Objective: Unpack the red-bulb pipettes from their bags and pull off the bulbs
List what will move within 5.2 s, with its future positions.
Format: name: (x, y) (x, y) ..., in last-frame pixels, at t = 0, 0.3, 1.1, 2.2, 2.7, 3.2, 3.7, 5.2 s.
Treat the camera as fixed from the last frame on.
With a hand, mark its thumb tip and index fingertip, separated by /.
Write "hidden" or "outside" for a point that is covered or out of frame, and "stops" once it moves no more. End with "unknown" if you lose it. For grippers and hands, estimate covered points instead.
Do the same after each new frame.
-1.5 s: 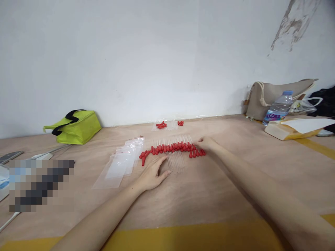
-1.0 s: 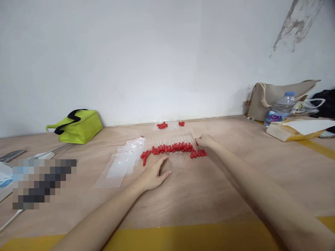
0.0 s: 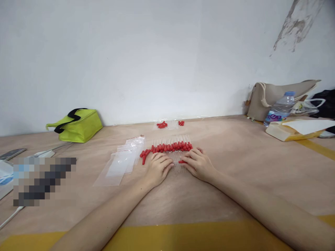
glass pipette: (175, 162) (174, 164) (174, 167) (163, 156) (166, 160) hidden hidden hidden
red rubber bulb: (182, 162) (181, 163) (181, 167) (201, 145) (202, 147) hidden hidden hidden
glass pipette: hidden hidden hidden hidden hidden (190, 142) (190, 143) (173, 167)
red rubber bulb: hidden hidden hidden hidden hidden (189, 146) (184, 142) (184, 167)
left hand: (174, 164)/(175, 163) (175, 165)/(175, 164) (174, 168)/(175, 169) (159, 161)/(165, 159) (163, 160)/(166, 158) (154, 157)/(153, 157) (158, 159)/(158, 151) (168, 167)/(169, 168)
right hand: (183, 163)/(181, 159) (183, 164)/(183, 163) (186, 168)/(186, 169) (202, 147)/(202, 147) (200, 148)/(201, 148) (185, 145)/(188, 147) (188, 145)/(187, 145) (189, 167)/(188, 168)

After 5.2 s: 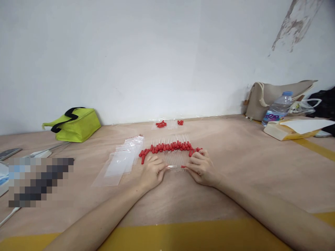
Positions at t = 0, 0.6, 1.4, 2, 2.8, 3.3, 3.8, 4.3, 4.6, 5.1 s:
glass pipette: (172, 167) (159, 155) (164, 161) hidden hidden hidden hidden hidden hidden hidden
red rubber bulb: (184, 167) (199, 143) (202, 149) hidden hidden hidden hidden hidden hidden hidden
glass pipette: hidden hidden hidden (155, 141) (179, 164) (177, 170) (185, 165) (185, 155) hidden hidden
red rubber bulb: hidden hidden hidden hidden (170, 163) (171, 169) (158, 162) (140, 151) (139, 153) hidden
left hand: (167, 166)/(169, 167) (154, 159)/(158, 159) (165, 164)/(165, 159) (159, 147)/(161, 145) (165, 165)/(171, 162) (170, 170)/(170, 171) (157, 161)/(160, 163) (139, 149)/(140, 146) (158, 159)/(160, 155) (161, 153)/(159, 148)
right hand: (189, 167)/(187, 168) (201, 145)/(201, 144) (196, 148)/(198, 151) (196, 149)/(198, 151) (183, 166)/(179, 163) (181, 169)/(183, 171) (189, 165)/(189, 166) (190, 155)/(187, 155) (185, 160)/(184, 158) (181, 174)/(181, 155)

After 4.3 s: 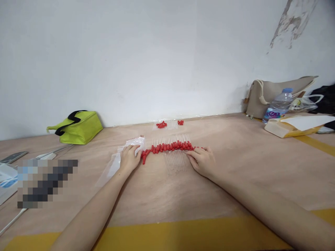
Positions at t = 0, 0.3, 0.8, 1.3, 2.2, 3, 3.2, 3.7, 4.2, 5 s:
glass pipette: hidden hidden hidden (159, 142) (179, 165) (182, 166) (184, 155) (184, 154) hidden hidden
red rubber bulb: hidden hidden hidden (162, 144) (172, 166) (167, 167) (152, 151) (136, 147) hidden hidden
left hand: (140, 149)/(141, 146) (159, 159)/(161, 155) (162, 153)/(160, 148) (162, 146)/(163, 146) (174, 169)/(174, 165) (167, 167)/(166, 170) (150, 153)/(153, 151) (142, 148)/(140, 146) (172, 177)/(164, 171) (157, 152)/(157, 148)
right hand: (191, 155)/(187, 155) (186, 159)/(185, 158) (181, 174)/(182, 155) (182, 168)/(183, 154) (183, 166)/(182, 166) (189, 166)/(188, 167) (193, 158)/(190, 157) (189, 154)/(185, 154) (182, 168)/(182, 159) (190, 154)/(189, 156)

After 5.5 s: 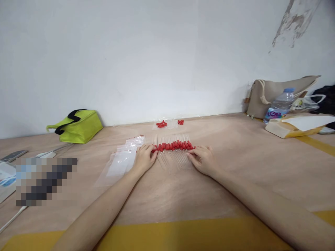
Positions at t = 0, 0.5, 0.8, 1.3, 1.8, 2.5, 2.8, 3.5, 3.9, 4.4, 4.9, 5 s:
glass pipette: (157, 142) (179, 150) (184, 161) (185, 159) (184, 158) (182, 161) (178, 167) (184, 157) (185, 154) hidden hidden hidden
red rubber bulb: (155, 148) (168, 155) (176, 163) (177, 159) (177, 158) (174, 161) (173, 167) (151, 149) (136, 146) hidden hidden hidden
left hand: (156, 151)/(156, 151) (163, 161)/(167, 160) (166, 163)/(165, 162) (165, 163)/(164, 162) (165, 158)/(166, 157) (165, 160)/(166, 158) (174, 170)/(174, 167) (149, 153)/(151, 151) (137, 148)/(136, 145) (162, 162)/(160, 158) (170, 169)/(163, 161) (165, 162)/(161, 158)
right hand: (190, 154)/(189, 156) (187, 159)/(185, 146) (186, 162)/(184, 161) (187, 160)/(185, 159) (188, 160)/(183, 158) (185, 162)/(182, 162) (182, 167)/(179, 167) (190, 158)/(187, 157) (190, 155)/(186, 154) (181, 165)/(181, 157) (187, 159)/(189, 155) (189, 156)/(191, 155)

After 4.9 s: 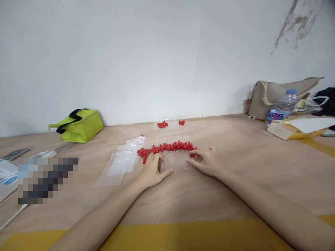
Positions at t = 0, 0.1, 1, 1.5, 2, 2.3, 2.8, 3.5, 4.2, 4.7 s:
glass pipette: hidden hidden (155, 142) (182, 163) (180, 166) (180, 168) (185, 153) hidden hidden hidden
red rubber bulb: hidden hidden (155, 147) (173, 161) (174, 166) (174, 168) (146, 146) (143, 151) hidden hidden
left hand: (171, 169)/(164, 162) (166, 163)/(162, 159) (154, 149)/(156, 147) (167, 162)/(171, 159) (175, 168)/(175, 167) (173, 168)/(171, 171) (145, 148)/(148, 144) (151, 152)/(149, 152) (155, 145)/(151, 149) (153, 145)/(153, 147)
right hand: (188, 160)/(190, 156) (190, 157)/(192, 156) (189, 158)/(190, 158) (186, 164)/(182, 153) (183, 167)/(182, 167) (183, 168)/(183, 169) (190, 155)/(186, 153) (180, 168)/(181, 158) (190, 154)/(190, 157) (190, 153)/(190, 146)

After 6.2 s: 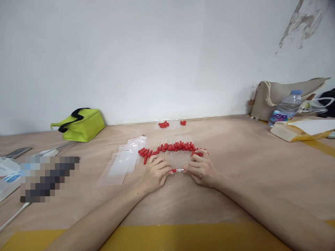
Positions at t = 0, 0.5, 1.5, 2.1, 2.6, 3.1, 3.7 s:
glass pipette: (180, 170) (180, 171) (184, 157) hidden hidden hidden hidden
red rubber bulb: (173, 170) (170, 171) (144, 151) hidden hidden hidden hidden
red-bulb glass pipette: hidden hidden hidden hidden (158, 144) (157, 140) (175, 165)
left hand: (173, 171)/(171, 173) (167, 171)/(168, 173) (151, 150)/(149, 150) (153, 150)/(151, 149) (158, 145)/(154, 150) (157, 141)/(155, 147) (170, 164)/(170, 162)
right hand: (186, 170)/(183, 170) (191, 168)/(188, 168) (183, 164)/(183, 159) (189, 163)/(187, 159) (183, 167)/(185, 162) (188, 159)/(187, 153) (183, 168)/(180, 162)

